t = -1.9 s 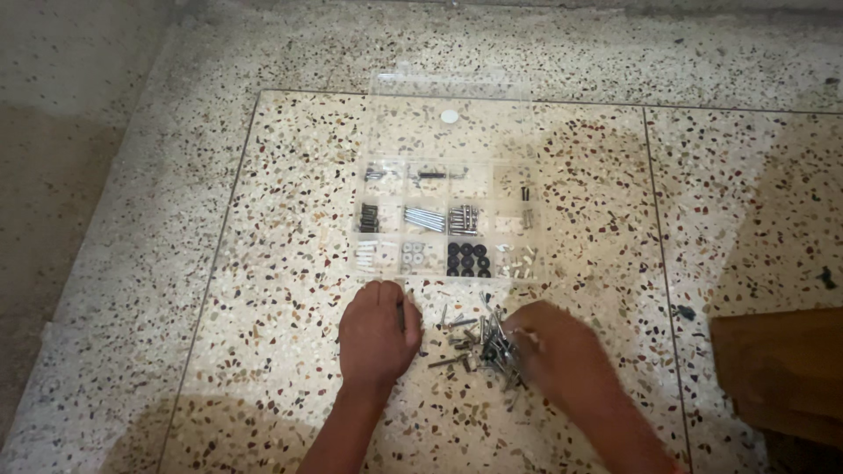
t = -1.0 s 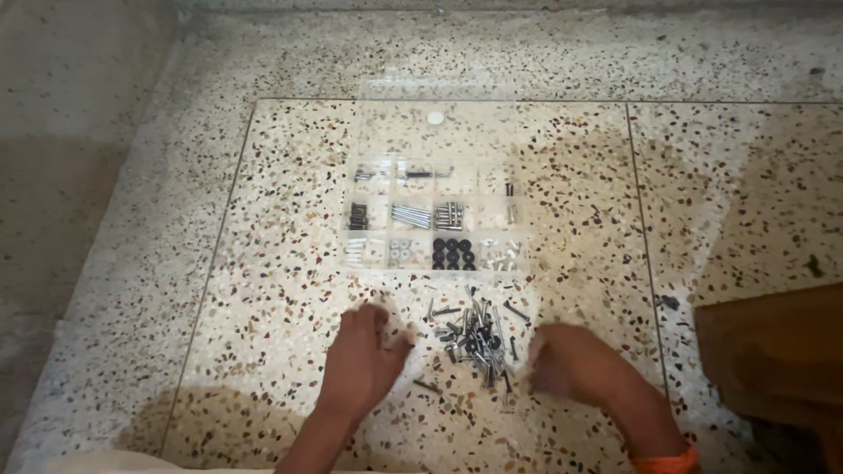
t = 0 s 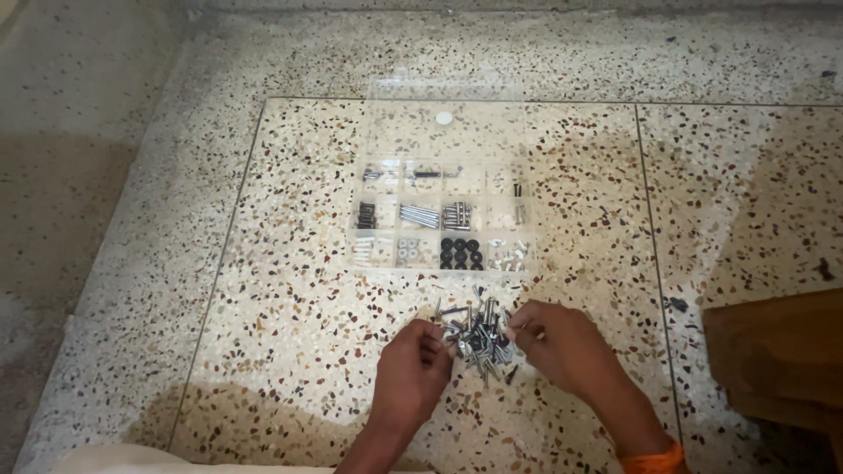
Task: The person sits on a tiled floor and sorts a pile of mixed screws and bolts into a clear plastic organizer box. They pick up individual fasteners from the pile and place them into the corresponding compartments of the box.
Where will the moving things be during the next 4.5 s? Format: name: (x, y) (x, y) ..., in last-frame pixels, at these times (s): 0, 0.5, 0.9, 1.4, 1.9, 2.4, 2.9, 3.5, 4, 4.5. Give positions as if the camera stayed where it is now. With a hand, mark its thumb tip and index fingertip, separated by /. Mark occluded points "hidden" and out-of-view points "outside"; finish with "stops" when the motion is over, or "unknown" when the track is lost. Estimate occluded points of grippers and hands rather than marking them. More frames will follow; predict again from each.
pile of mixed screws and bolts: (481, 338) (480, 337) (480, 337) (480, 337) (478, 331) (472, 334) (475, 337) (468, 339) (472, 323) (472, 323)
short dark screw: hidden hidden hidden hidden hidden hidden hidden hidden (455, 312) (475, 298)
left hand: (452, 348)/(440, 340) (466, 347)/(435, 337) (408, 321)/(399, 324) (423, 339)/(427, 330) (464, 347)/(443, 307) (453, 337)/(442, 309) (427, 331)/(422, 309) (440, 323)/(444, 322) (439, 308)/(435, 316) (376, 283)/(367, 287)
right hand: (509, 332)/(515, 331) (514, 353)/(518, 313) (552, 370)/(558, 358) (533, 326)/(534, 313) (483, 343)/(488, 305) (485, 332)/(489, 314) (497, 315)/(495, 310) (476, 319)/(472, 306) (466, 315)/(462, 310) (480, 298)/(486, 299)

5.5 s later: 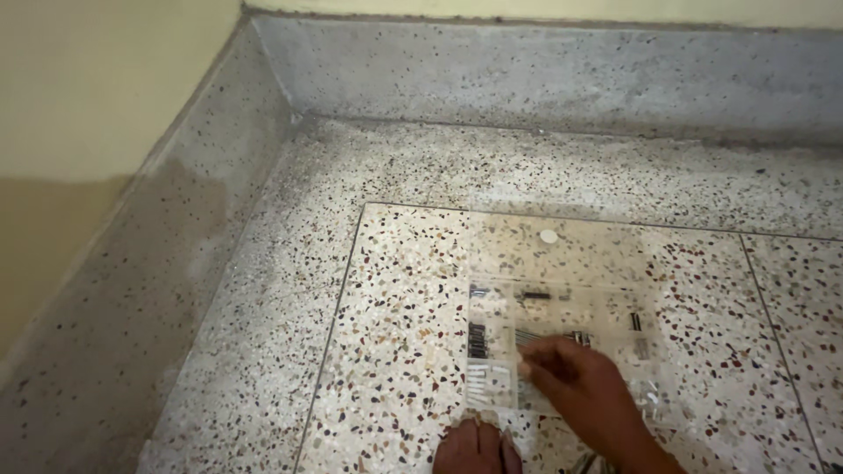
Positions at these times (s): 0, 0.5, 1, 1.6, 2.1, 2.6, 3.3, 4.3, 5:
pile of mixed screws and bolts: (595, 465) (595, 465) (595, 465) (595, 465) (595, 465) outside stops
short dark screw: (520, 355) (492, 328) (484, 330) (491, 329) stops
left hand: (505, 439)/(488, 433) (506, 440)/(489, 436) (508, 441)/(490, 436) (507, 442)/(494, 433) (512, 443)/(499, 442) (518, 449)/(505, 457) (530, 455)/(515, 462) outside outside
right hand: (530, 370)/(530, 362) (496, 336)/(488, 315) (496, 335)/(502, 333) (495, 331)/(508, 333) (610, 453)/(613, 436) outside/(642, 452) outside/(642, 456) outside outside

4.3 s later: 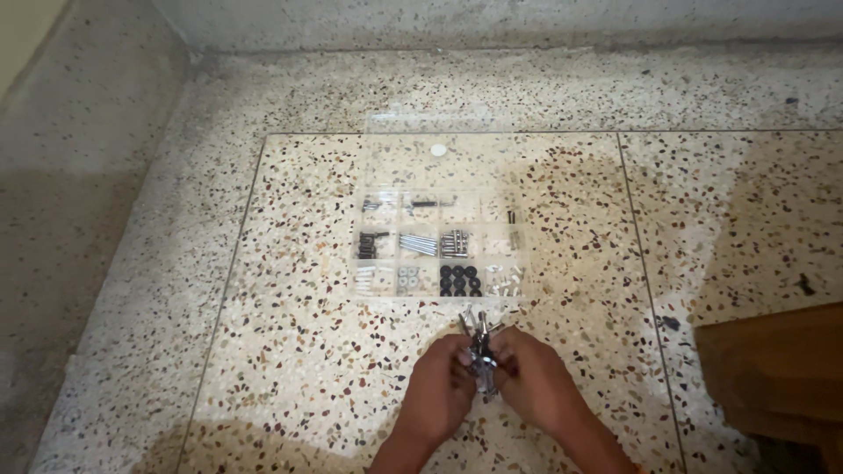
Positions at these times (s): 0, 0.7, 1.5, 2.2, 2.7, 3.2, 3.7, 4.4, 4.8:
short dark screw: hidden hidden hidden (462, 341) (477, 330) (474, 330) (408, 273) (371, 236) (370, 236)
left hand: (465, 377)/(470, 346) (464, 383)/(457, 351) (462, 364)/(461, 335) (462, 340)/(462, 348) (376, 308)/(373, 311) (373, 308)/(365, 311) (371, 303)/(363, 309) stops
right hand: (494, 370)/(492, 351) (491, 406)/(506, 357) (489, 359)/(486, 341) (471, 355)/(468, 338) (485, 338)/(475, 325) (479, 333)/(479, 324) (408, 281)/(414, 272) (375, 234)/(373, 238) (372, 231)/(375, 237)

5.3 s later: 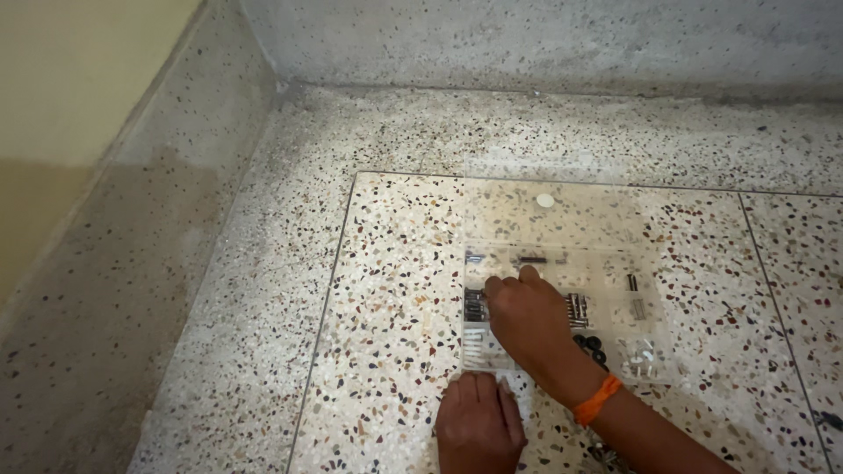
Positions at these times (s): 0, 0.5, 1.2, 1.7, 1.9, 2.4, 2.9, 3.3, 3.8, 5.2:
pile of mixed screws and bolts: (606, 458) (606, 458) (608, 429) (609, 437) (608, 437) (616, 454) (615, 456) (610, 455) (615, 453) (608, 445)
left hand: (502, 382)/(496, 385) (506, 382)/(498, 385) (511, 390)/(498, 398) (532, 410)/(503, 386) (583, 450)/(571, 391) outside/(581, 422) outside/(611, 445) (602, 473)/(606, 447) outside/(592, 429) (601, 473)/(608, 459)
right hand: (499, 298)/(501, 303) (588, 390)/(597, 371) (617, 449)/(619, 394) outside/(627, 389) outside/(621, 392) outside/(629, 407) outside/(626, 433) outside/(616, 438) (649, 473)/(645, 405) (638, 466)/(617, 448)

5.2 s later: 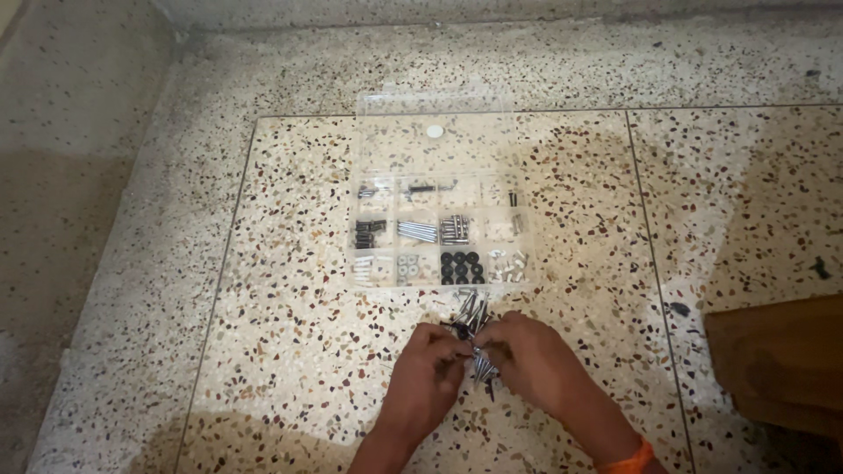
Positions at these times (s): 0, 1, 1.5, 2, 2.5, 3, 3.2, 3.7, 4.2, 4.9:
short dark screw: hidden (472, 338) (465, 331) (466, 322) (480, 317) (387, 246) (371, 226) (360, 223) stops
left hand: (461, 363)/(467, 351) (469, 360)/(466, 341) (468, 342)/(465, 339) (402, 305)/(389, 310) (393, 303)/(382, 307) (392, 304)/(380, 308) (392, 303)/(382, 306) (391, 302)/(382, 306) (387, 301)/(379, 305) (383, 300)/(375, 304)
right hand: (493, 354)/(478, 342) (483, 338)/(484, 333) (472, 341)/(473, 337) (469, 330)/(466, 319) (485, 322)/(488, 314) (391, 251)/(395, 241) (379, 233)/(376, 220) (372, 223)/(368, 222) (370, 219)/(367, 217) (369, 219)/(367, 213)

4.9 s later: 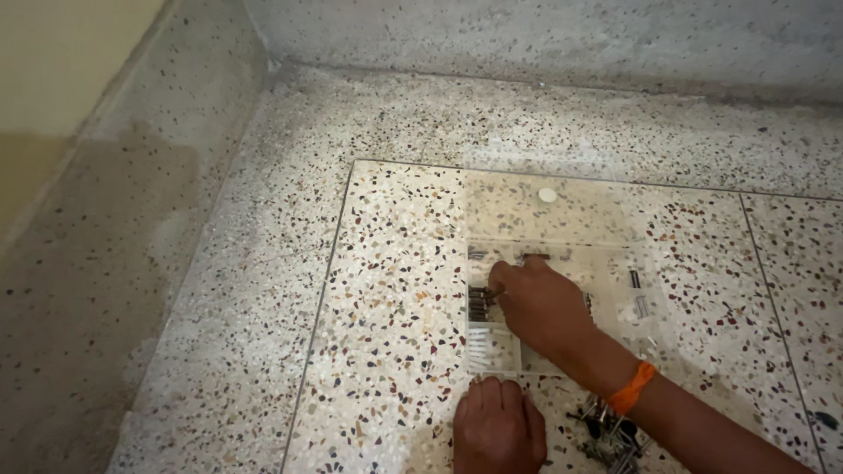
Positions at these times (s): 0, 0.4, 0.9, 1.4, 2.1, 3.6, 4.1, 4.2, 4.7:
pile of mixed screws and bolts: (610, 435) (610, 435) (610, 435) (610, 435) (610, 435) (607, 444) (626, 443) (627, 443) (622, 448)
left hand: (525, 397)/(517, 401) (526, 398)/(517, 400) (526, 401)/(519, 402) (527, 400)/(518, 402) (528, 400)/(519, 402) (538, 410)/(525, 417) (556, 416)/(535, 418) (555, 416)/(534, 419) (556, 434)/(557, 390)
right hand: (504, 297)/(501, 289) (504, 295)/(498, 291) (507, 297)/(497, 295) (502, 298)/(498, 299) (505, 311)/(501, 303) (635, 452)/(641, 423) (624, 468)/(630, 411) (622, 466)/(631, 409) outside/(590, 418)

